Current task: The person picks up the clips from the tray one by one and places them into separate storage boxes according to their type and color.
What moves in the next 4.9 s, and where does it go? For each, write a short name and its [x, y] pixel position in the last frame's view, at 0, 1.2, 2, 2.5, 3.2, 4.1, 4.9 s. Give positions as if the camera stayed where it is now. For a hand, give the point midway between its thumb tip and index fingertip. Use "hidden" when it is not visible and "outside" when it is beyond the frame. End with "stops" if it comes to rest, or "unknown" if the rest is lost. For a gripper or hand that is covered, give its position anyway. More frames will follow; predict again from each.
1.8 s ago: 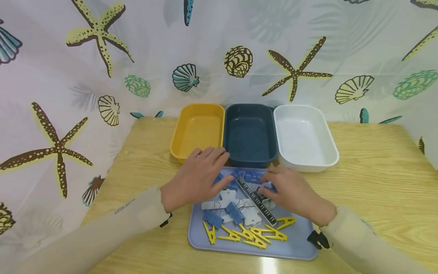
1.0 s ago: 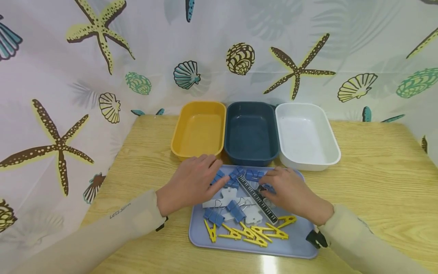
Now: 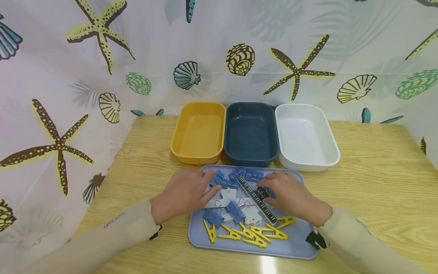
long black-and-white piano-pattern clip: [258, 199] [258, 199] [258, 198] [257, 199] [256, 198] [255, 191] [254, 191]
left hand: [215, 184] [204, 191] [198, 192] stops

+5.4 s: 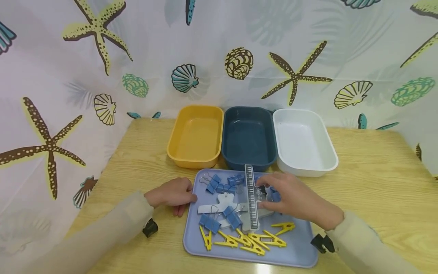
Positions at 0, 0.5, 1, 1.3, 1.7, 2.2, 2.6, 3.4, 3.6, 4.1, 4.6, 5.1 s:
long black-and-white piano-pattern clip: [253, 196] [253, 194] [254, 192] [255, 190] [256, 189] [259, 186] [261, 184] [268, 180] [269, 179] [271, 176] [275, 174] [279, 169]
right hand: [257, 193] [257, 192] [259, 190] [260, 188] [260, 187] [262, 184] [266, 182] [272, 177] [272, 177] [275, 174] [278, 172] [282, 167]

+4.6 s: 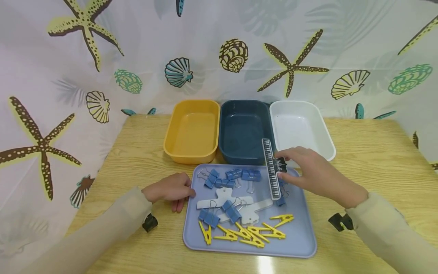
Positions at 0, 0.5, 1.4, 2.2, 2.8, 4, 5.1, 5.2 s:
long black-and-white piano-pattern clip: [272, 168] [276, 163] [282, 155] [285, 154] [286, 149] [287, 145] [288, 141] [288, 141]
right hand: [275, 165] [279, 161] [286, 154] [288, 152] [290, 148] [291, 144] [291, 141] [292, 140]

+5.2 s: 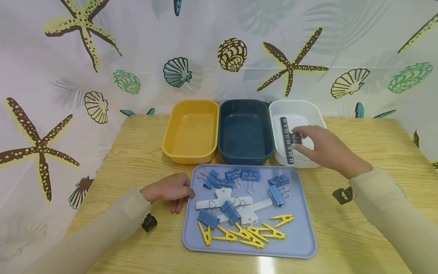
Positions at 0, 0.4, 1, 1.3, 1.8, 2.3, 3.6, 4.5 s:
long black-and-white piano-pattern clip: [287, 141] [289, 139] [289, 139] [288, 137] [287, 136] [286, 136] [285, 133] [283, 132]
right hand: [292, 140] [293, 139] [293, 138] [292, 137] [290, 136] [289, 136] [287, 133] [286, 132]

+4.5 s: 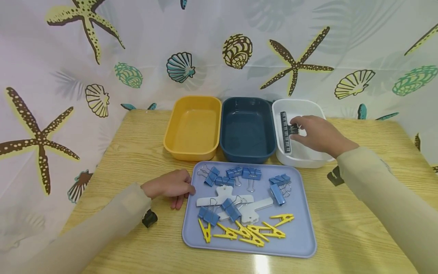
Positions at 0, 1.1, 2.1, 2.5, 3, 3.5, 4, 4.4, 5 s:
right hand: [289, 131] [285, 127] [286, 128] [284, 129] [283, 130] [283, 131] [282, 133] stops

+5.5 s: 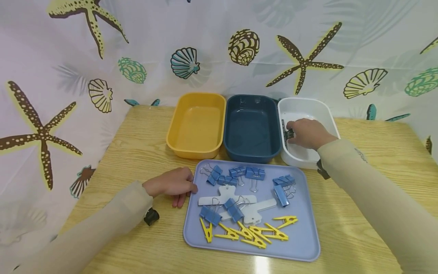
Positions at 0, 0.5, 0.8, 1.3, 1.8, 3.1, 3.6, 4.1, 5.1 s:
right hand: [287, 137] [289, 139] [289, 138] [290, 137] [292, 137] [290, 135] [295, 132] [297, 134] [300, 138]

